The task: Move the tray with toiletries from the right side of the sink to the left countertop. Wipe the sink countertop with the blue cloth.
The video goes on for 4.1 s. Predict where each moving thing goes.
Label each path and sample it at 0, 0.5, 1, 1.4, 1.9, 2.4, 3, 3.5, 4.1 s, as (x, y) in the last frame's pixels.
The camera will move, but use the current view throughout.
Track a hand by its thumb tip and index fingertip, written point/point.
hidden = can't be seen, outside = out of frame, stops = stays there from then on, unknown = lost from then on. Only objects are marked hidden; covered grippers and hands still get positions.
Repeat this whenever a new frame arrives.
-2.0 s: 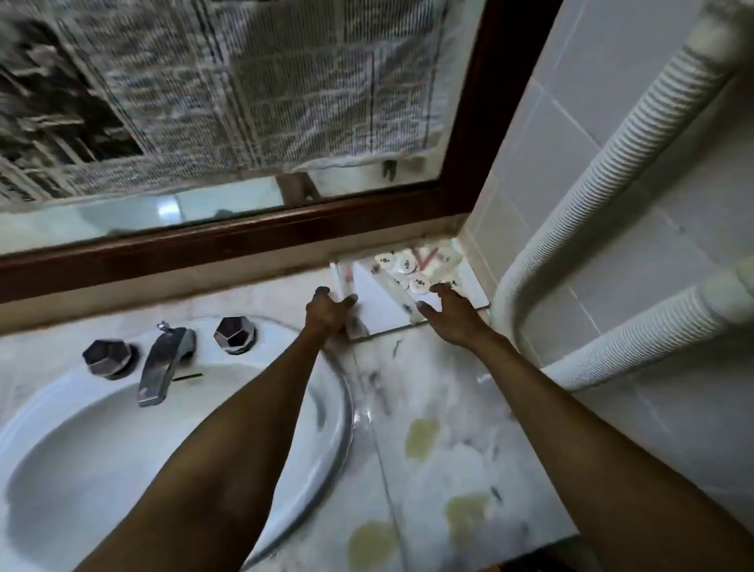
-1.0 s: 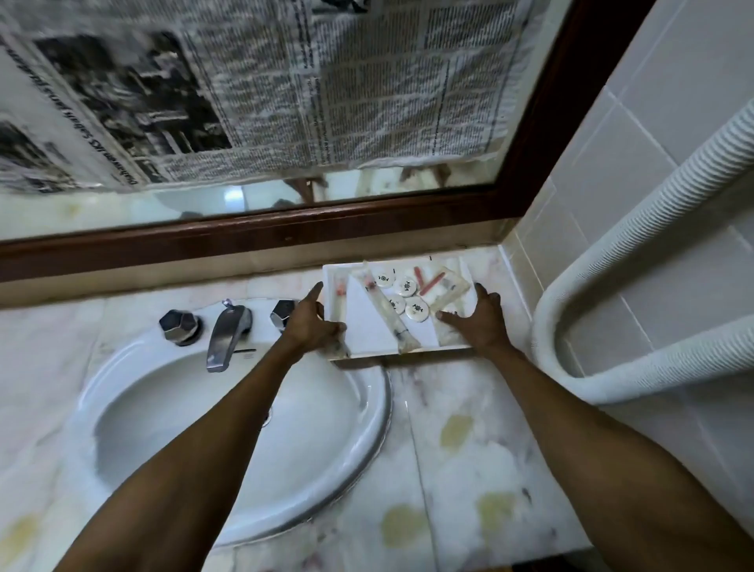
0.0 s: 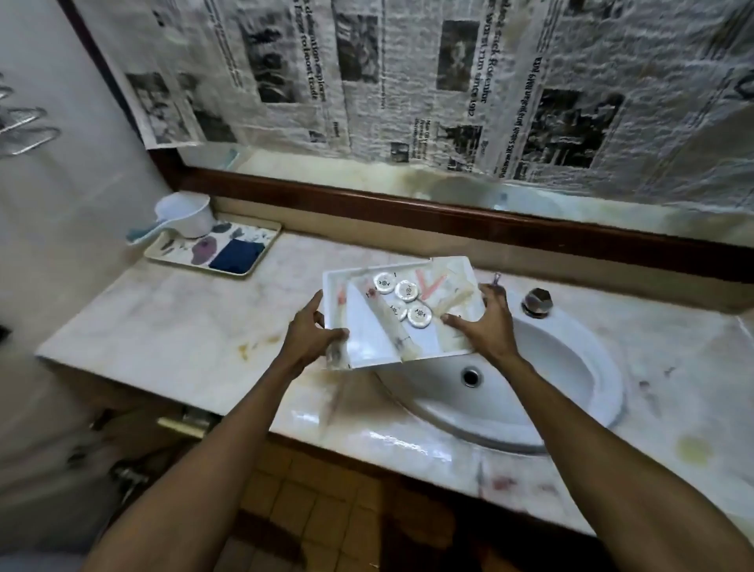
white tray of toiletries: (403, 313) (269, 319) (181, 326) (151, 336) (137, 328) (139, 316) (121, 306) stops
blue cloth: (237, 256) (237, 256) (237, 256) (237, 256) (237, 256) (237, 256) (237, 256) (241, 256) (263, 213)
left hand: (347, 335)/(333, 290) (206, 344)/(175, 310) (116, 352)/(82, 330) (94, 362)/(59, 349) (76, 346)/(45, 345) (77, 340)/(52, 343) (134, 269)/(137, 266) (230, 248)/(215, 237) (257, 205)/(265, 198)
right hand: (441, 320)/(475, 291) (295, 309)/(323, 276) (193, 301)/(214, 275) (158, 318)/(182, 290) (159, 312)/(163, 272) (164, 290)/(166, 269) (204, 253)/(213, 244) (279, 256)/(294, 246) (313, 250)/(325, 247)

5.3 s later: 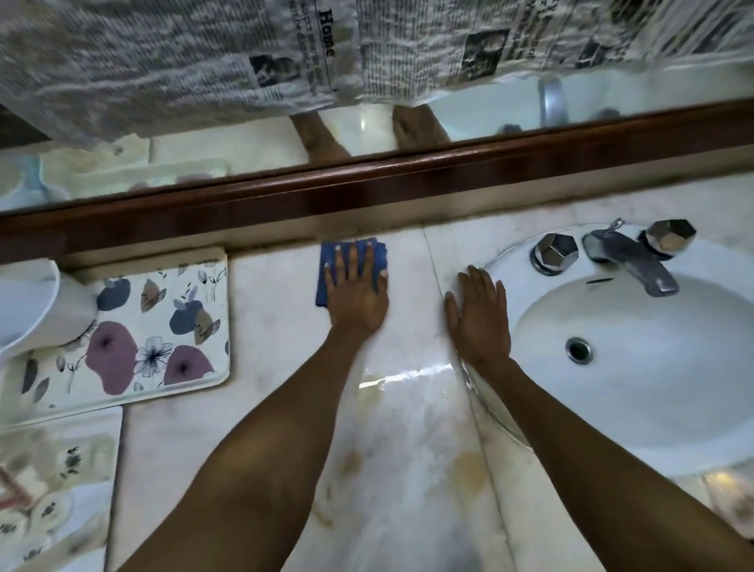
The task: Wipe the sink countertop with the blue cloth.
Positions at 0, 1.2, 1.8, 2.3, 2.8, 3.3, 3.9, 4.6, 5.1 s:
blue cloth: (351, 272) (383, 327) (373, 375) (386, 343) (397, 357) (284, 382) (201, 479) (254, 536) (296, 527)
left hand: (380, 272)/(362, 245) (403, 339)/(411, 313) (399, 405)/(405, 367) (417, 350)/(406, 315) (435, 374)/(423, 335) (309, 386)/(306, 352) (230, 474)/(210, 442) (288, 540)/(271, 501) (329, 540)/(316, 495)
right hand: (453, 295)/(465, 277) (488, 291)/(499, 269) (483, 330)/(500, 304) (488, 326)/(500, 303) (488, 329)/(503, 304) (448, 347)/(446, 319) (341, 386)/(341, 354) stops

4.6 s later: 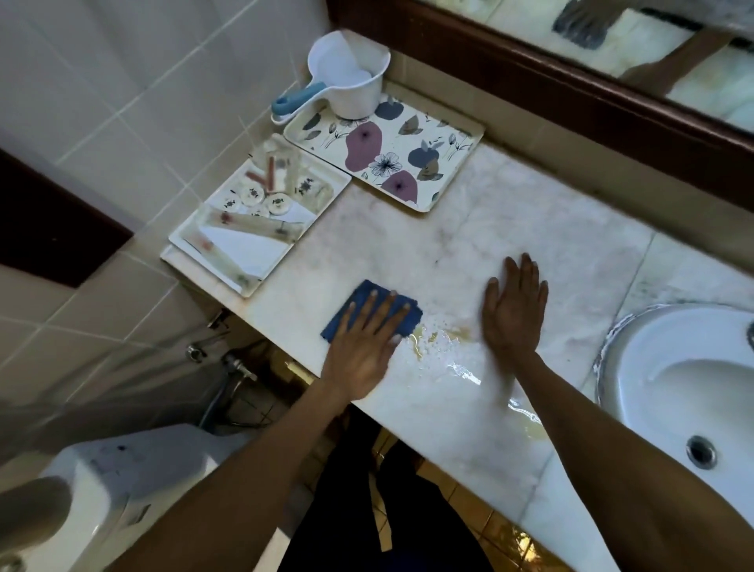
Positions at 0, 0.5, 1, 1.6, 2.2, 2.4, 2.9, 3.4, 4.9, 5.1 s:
blue cloth: (371, 316) (401, 335) (420, 301) (450, 310) (459, 346) (478, 416) (498, 375) (486, 411) outside outside
left hand: (394, 335)/(402, 304) (422, 358)/(433, 327) (441, 316)/(446, 286) (474, 323)/(479, 292) (483, 363)/(489, 328) (490, 451)/(518, 428) (526, 392)/(535, 357) (517, 435)/(521, 393) outside outside
right hand: (499, 282)/(514, 263) (500, 284)/(515, 263) (499, 284)/(514, 263) (526, 309)/(525, 296) (617, 431)/(644, 404) (640, 461)/(645, 450) (666, 479)/(653, 499) (705, 517)/(672, 503) outside outside

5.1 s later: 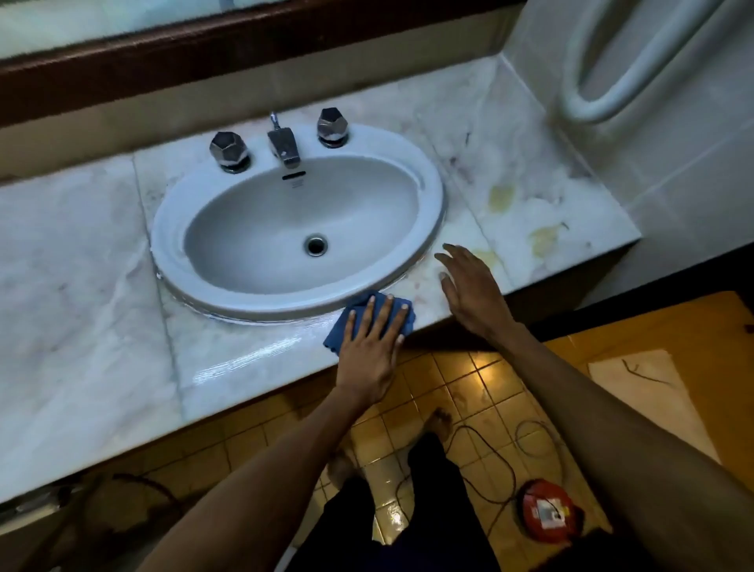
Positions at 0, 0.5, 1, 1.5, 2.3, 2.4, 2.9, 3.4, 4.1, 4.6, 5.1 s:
blue cloth: (370, 323) (468, 252) (474, 247) (472, 209) (538, 206) (538, 228) (534, 218) (530, 178) (522, 211) (473, 164) (417, 110)
left hand: (398, 337)/(400, 305) (496, 252)/(487, 231) (503, 253)/(490, 225) (491, 209)/(482, 190) (560, 210)/(557, 202) (554, 247)/(562, 227) (551, 239)/(560, 215) (556, 188)/(554, 165) (545, 228)/(544, 202) (498, 167)/(485, 144) (437, 104)/(419, 90)
right hand: (445, 276)/(440, 259) (588, 232)/(589, 222) (593, 241)/(599, 225) (588, 239)/(600, 222) (594, 241)/(600, 224) (599, 240)/(601, 224) (599, 240)/(600, 224) (618, 238)/(606, 233) (585, 211)/(577, 207) (531, 171)/(531, 158) (499, 131)/(499, 120)

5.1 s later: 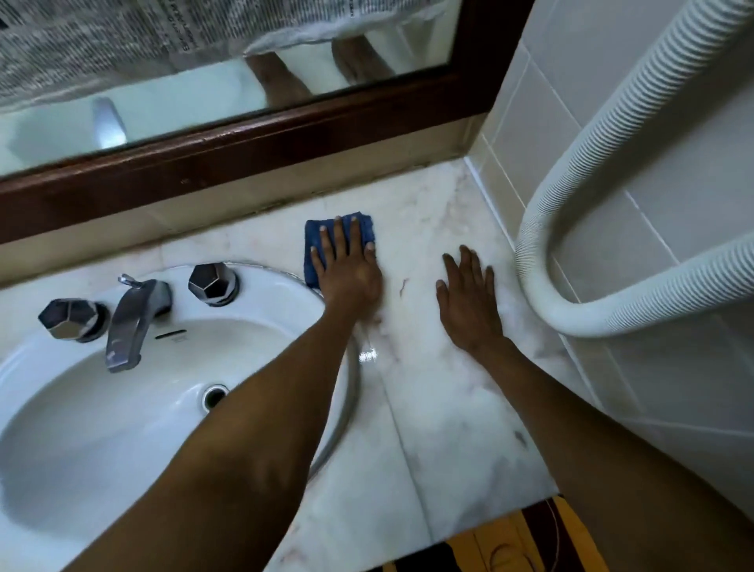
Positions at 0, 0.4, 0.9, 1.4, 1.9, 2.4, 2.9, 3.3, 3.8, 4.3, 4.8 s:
blue cloth: (339, 249) (306, 237) (418, 190) (439, 191) (425, 204) (354, 256) (381, 393) (300, 516) outside outside outside
left hand: (365, 244)/(345, 220) (334, 228)/(315, 206) (443, 197)/(442, 173) (466, 202)/(468, 180) (441, 218)/(455, 199) (382, 261)/(373, 231) (411, 442)/(411, 400) outside/(321, 526) outside outside outside
right hand: (445, 283)/(451, 260) (440, 272)/(449, 245) (451, 267)/(460, 245) (450, 267)/(461, 246) (452, 268)/(463, 247) (450, 291)/(461, 267) (470, 388)/(475, 354) (351, 429)/(344, 393) (148, 548)/(166, 535) outside/(32, 555) outside

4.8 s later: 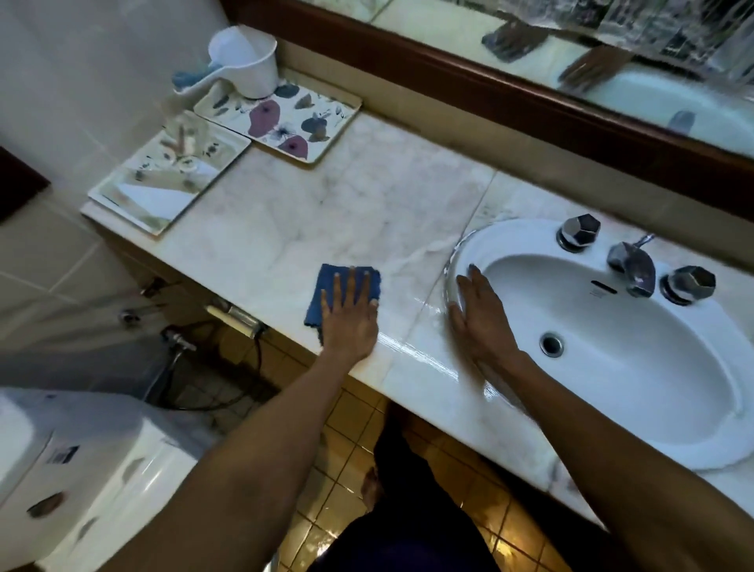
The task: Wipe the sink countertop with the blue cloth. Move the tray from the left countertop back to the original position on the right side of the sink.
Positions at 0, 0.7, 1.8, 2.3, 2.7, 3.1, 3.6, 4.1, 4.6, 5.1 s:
white tray of toiletries: (170, 172) (170, 172) (170, 172) (184, 180) (182, 189) (195, 211) (293, 215) (489, 317) (723, 418) outside
blue cloth: (343, 297) (347, 229) (359, 177) (360, 174) (360, 174) (360, 174) (360, 174) (360, 174) (360, 174) hidden
left hand: (370, 299)/(359, 272) (371, 223)/(363, 201) (282, 160)/(293, 166) (123, 194)/(89, 204) (134, 220)/(106, 214) (130, 240)/(108, 221) (210, 235)/(201, 192) (398, 325)/(403, 255) (651, 383)/(677, 322) outside
right hand: (454, 304)/(464, 280) (424, 218)/(441, 202) (370, 162)/(378, 160) (222, 150)/(227, 157) (208, 148)/(226, 144) (211, 188)/(245, 157) (309, 225)/(350, 185) (534, 388)/(617, 354) outside outside

